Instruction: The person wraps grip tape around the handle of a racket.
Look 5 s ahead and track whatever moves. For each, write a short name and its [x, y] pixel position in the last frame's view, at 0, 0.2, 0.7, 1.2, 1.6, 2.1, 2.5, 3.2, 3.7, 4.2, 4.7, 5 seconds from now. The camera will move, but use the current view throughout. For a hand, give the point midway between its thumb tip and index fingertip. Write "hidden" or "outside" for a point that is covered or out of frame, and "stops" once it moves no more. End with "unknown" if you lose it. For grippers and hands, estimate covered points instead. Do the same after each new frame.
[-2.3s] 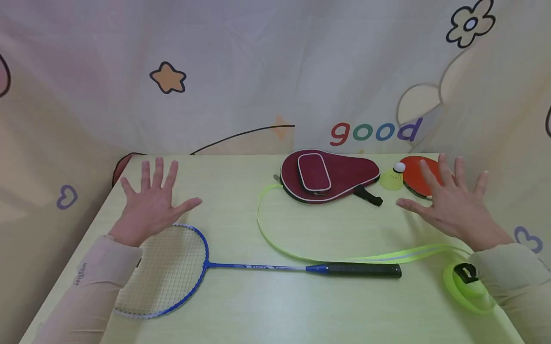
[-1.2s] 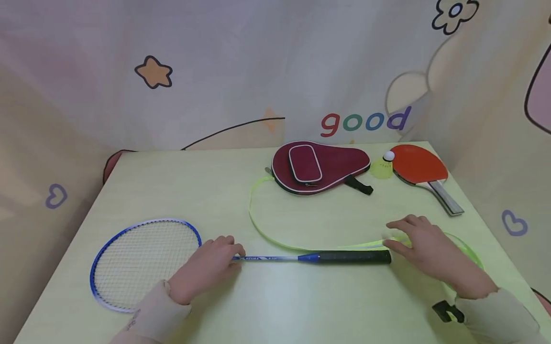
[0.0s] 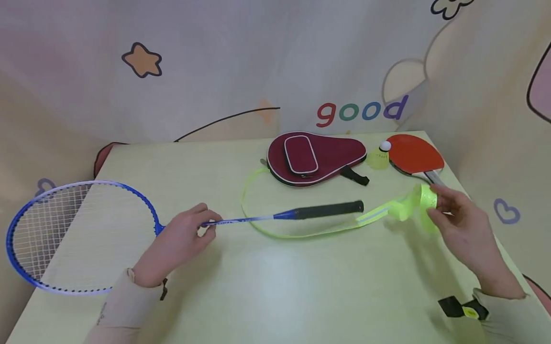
blue badminton racket: [205, 225] [189, 205] [185, 193] [184, 182] [185, 179] [187, 174] [199, 177] [202, 176] [207, 181] [196, 176] [186, 192] [176, 192]
neon yellow-green grip tape: [375, 215] [374, 204] [343, 210] [339, 212] [339, 213] [330, 222] [320, 226] [312, 219] [308, 220] [302, 213] [299, 219] [299, 219]
left hand: [224, 223] [215, 204] [212, 193] [211, 181] [216, 176] [223, 171] [236, 176] [238, 176] [241, 183] [293, 207] [286, 167] [284, 166]
right hand: [420, 198] [436, 173] [367, 193] [366, 215] [360, 220] [343, 199] [323, 187] [310, 180] [317, 157] [312, 161] [308, 168] [303, 173]

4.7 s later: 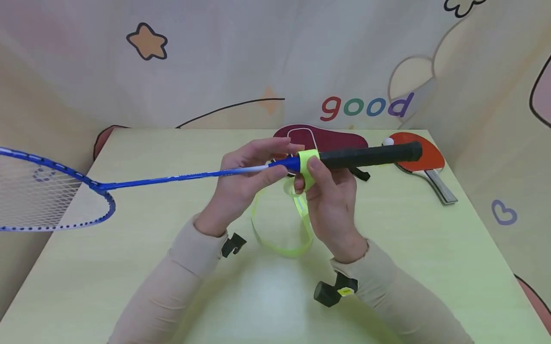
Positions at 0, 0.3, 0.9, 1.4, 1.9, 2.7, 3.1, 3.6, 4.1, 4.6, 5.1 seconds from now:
blue badminton racket: [191, 177] [180, 176] [183, 179] [194, 194] [191, 184] [193, 186] [193, 186] [211, 191] [221, 178] [215, 169] [205, 170]
left hand: [292, 156] [290, 155] [291, 156] [302, 160] [296, 157] [297, 160] [300, 162] [298, 193] [259, 172] [255, 165] [252, 165]
right hand: [315, 159] [309, 163] [308, 156] [316, 159] [312, 157] [310, 158] [314, 162] [325, 159] [334, 149] [331, 155] [327, 159]

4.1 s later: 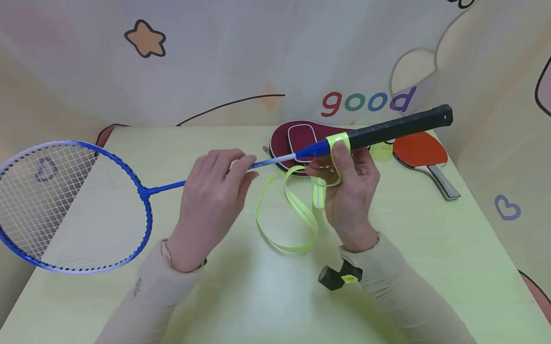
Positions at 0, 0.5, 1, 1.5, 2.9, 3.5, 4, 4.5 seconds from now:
blue badminton racket: [222, 176] [216, 167] [206, 169] [199, 168] [195, 165] [195, 166] stops
left hand: [260, 170] [255, 163] [252, 163] [242, 164] [241, 158] [242, 160] [253, 168] [248, 164]
right hand: [335, 146] [331, 152] [327, 156] stops

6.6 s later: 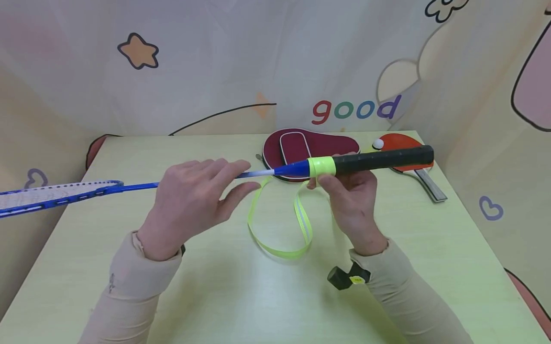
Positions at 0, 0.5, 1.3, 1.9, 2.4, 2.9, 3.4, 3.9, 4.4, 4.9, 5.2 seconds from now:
blue badminton racket: [196, 182] [190, 179] [183, 180] [186, 180] [191, 181] [182, 178] [181, 179] [181, 181] [180, 182] [185, 184] [180, 181]
right hand: [324, 170] [319, 174] [314, 169] [318, 170] [319, 170] [316, 175] [314, 176] [315, 174] [315, 167] [316, 169] [316, 172]

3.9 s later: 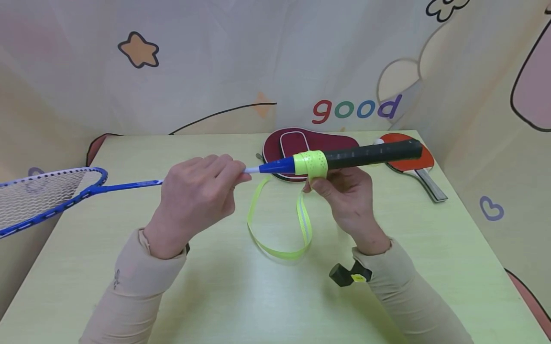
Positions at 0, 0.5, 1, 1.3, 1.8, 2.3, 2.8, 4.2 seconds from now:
blue badminton racket: [181, 180] [180, 181] [184, 183] [179, 180] [174, 176] [173, 179] [171, 180] [178, 167]
left hand: [247, 173] [248, 175] [256, 179] [252, 175] [249, 174] [248, 173] [246, 173] [268, 166]

